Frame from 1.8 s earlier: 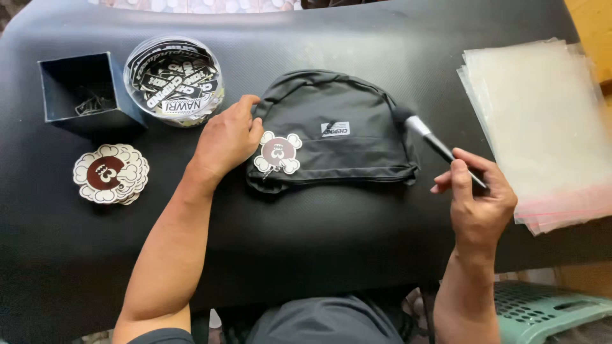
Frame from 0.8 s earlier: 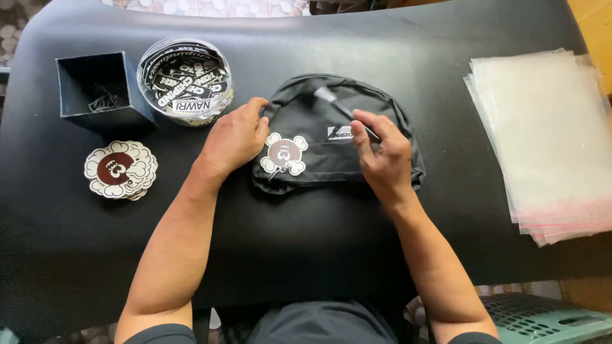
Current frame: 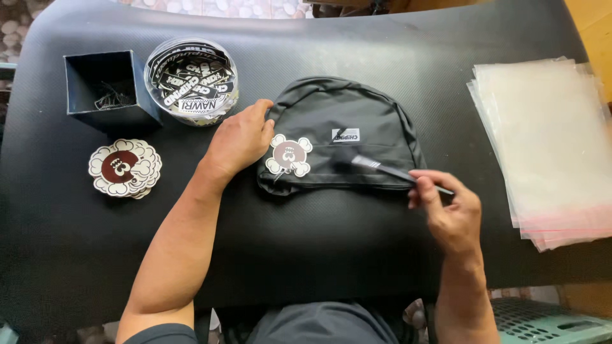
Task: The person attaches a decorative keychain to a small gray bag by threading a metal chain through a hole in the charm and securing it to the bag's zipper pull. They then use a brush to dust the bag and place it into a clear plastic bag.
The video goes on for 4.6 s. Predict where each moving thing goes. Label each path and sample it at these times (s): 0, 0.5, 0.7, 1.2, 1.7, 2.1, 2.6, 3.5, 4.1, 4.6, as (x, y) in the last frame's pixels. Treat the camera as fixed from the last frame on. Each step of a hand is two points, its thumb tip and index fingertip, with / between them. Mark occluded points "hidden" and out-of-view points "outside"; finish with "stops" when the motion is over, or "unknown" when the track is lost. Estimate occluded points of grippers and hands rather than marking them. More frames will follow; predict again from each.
small gray zippered bag with charm: (340, 137) (344, 136) (345, 136) (351, 139) (368, 141) (396, 151) (342, 149) stops
black makeup brush: (392, 172) (469, 139) (472, 139) (468, 142) (468, 142) (468, 142) (468, 142) (405, 118) (348, 177) (408, 120)
left hand: (270, 124)/(271, 108) (272, 125)/(270, 108) (274, 126)/(270, 108) (278, 126)/(279, 106) (285, 100)/(298, 93) (269, 97)/(321, 110) (294, 129)/(281, 104) (287, 127)/(282, 109) (284, 126)/(283, 110) (292, 127)/(283, 111)
right hand: (417, 177)/(412, 174) (474, 160)/(475, 147) (478, 169)/(479, 153) (321, 203)/(322, 166) (366, 176)/(360, 138) (475, 95)/(473, 89) (392, 104)/(399, 107) (419, 137)/(425, 114) (372, 180)/(367, 175) (416, 129)/(416, 123)

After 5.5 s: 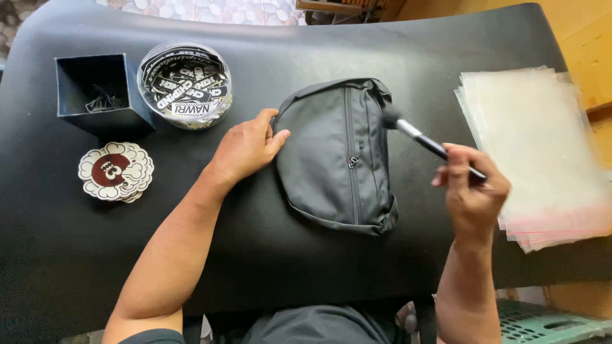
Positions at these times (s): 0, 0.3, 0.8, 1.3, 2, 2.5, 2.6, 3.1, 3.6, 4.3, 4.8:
small gray zippered bag with charm: (335, 156) (336, 155) (336, 154) (335, 155) (336, 155) (338, 158) (338, 164) (369, 163) (412, 127) (337, 154) (339, 152)
black makeup brush: (430, 144) (355, 134) (426, 174) (421, 181) (456, 143) stops
left hand: (285, 136)/(275, 117) (286, 133)/(277, 116) (287, 134)/(276, 116) (288, 137)/(277, 118) (287, 136)/(275, 116) (287, 140)/(279, 116) (287, 141)/(280, 117) (287, 143)/(283, 123) (290, 142)/(285, 123) (298, 143)/(290, 110) (296, 140)/(287, 110)
right hand: (453, 156)/(446, 148) (366, 145)/(360, 135) (454, 142)/(436, 162) (451, 148)/(435, 170) (438, 163)/(450, 154) (387, 151)/(387, 150) (368, 153)/(365, 157) (404, 156)/(407, 138) (389, 152)/(412, 104) (382, 140)/(401, 120) (439, 155)/(464, 143)

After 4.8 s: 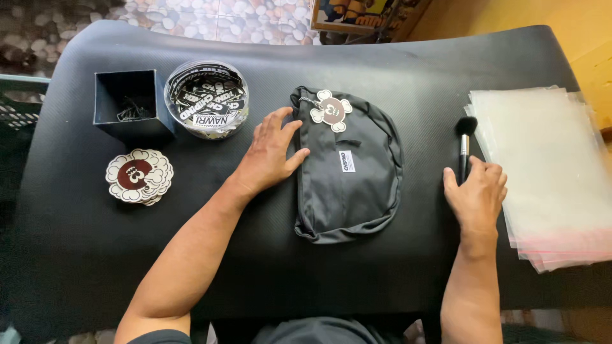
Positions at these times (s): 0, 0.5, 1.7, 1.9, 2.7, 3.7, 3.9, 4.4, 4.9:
black makeup brush: (465, 158) (400, 134) (395, 167) (424, 163) (436, 154) (466, 162) stops
left hand: (307, 153)/(300, 124) (307, 154)/(298, 124) (303, 149)/(297, 124) (304, 151)/(296, 124) (304, 152)/(296, 123) (302, 152)/(296, 121) (302, 151)/(295, 122) (330, 190)/(322, 135) (328, 190)/(320, 140)
right hand: (448, 171)/(473, 160) (418, 160)/(415, 138) (416, 173)/(410, 169) (446, 171)/(439, 166) (453, 170)/(449, 162) (478, 188)/(482, 174) (465, 192)/(474, 184) (355, 206)/(372, 164) (353, 205)/(367, 167)

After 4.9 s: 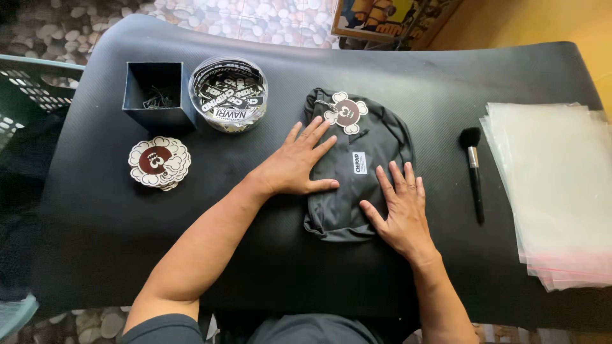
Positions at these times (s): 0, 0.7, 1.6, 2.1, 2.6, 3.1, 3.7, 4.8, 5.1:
small gray zippered bag with charm: (359, 166) (358, 168) (366, 198) (366, 203) (366, 206) (363, 219) (356, 225) (372, 221) (378, 221)
clear plastic bag with red strip: hidden hidden (572, 187) (567, 186) (569, 186) (490, 136) (373, 122) (357, 106) (355, 104)
left hand: (337, 189)/(333, 140) (332, 166)/(326, 140) (334, 273)/(344, 258) (336, 280)/(345, 267) (338, 285)/(345, 273) (339, 310)/(337, 298) (351, 178)/(340, 171) (316, 131)/(319, 121) (325, 154)/(323, 122)
right hand: (361, 206)/(378, 170) (373, 210)/(381, 181) (553, 222)/(575, 218) (543, 227)/(551, 229) (574, 219)/(577, 223) (519, 161)/(523, 170) (363, 142)/(371, 147) (423, 198)/(438, 184) (397, 178)/(408, 157)

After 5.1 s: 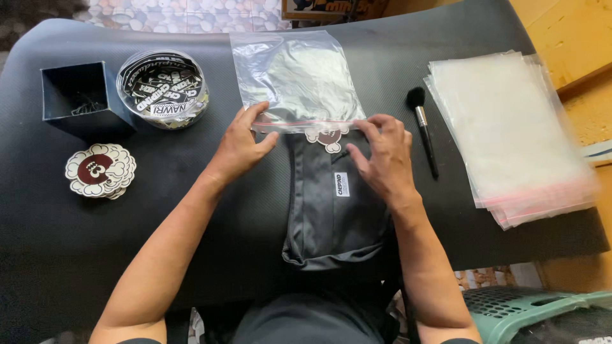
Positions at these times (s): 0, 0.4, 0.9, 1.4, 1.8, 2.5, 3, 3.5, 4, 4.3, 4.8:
small gray zippered bag with charm: (338, 194) (338, 194) (338, 194) (338, 194) (338, 193) (337, 201) (337, 204) (335, 204) (315, 180) (315, 179) (307, 159)
left hand: (275, 136)/(268, 104) (278, 133)/(268, 104) (288, 123)/(261, 96) (291, 102)/(287, 105) (295, 86)/(286, 88) (300, 102)/(293, 105) (310, 128)/(305, 130) (305, 137)/(309, 135) (301, 136)/(308, 134) (273, 145)/(282, 137) (265, 147)/(272, 144)
right hand: (349, 148)/(356, 125) (332, 122)/(333, 119) (329, 106)/(326, 104) (331, 100)/(328, 97) (358, 140)/(381, 125) (374, 150)/(385, 139) (370, 146)/(383, 137) (384, 192)/(403, 186) (376, 161)/(387, 154) (362, 213)/(379, 185) (358, 185)/(363, 166)

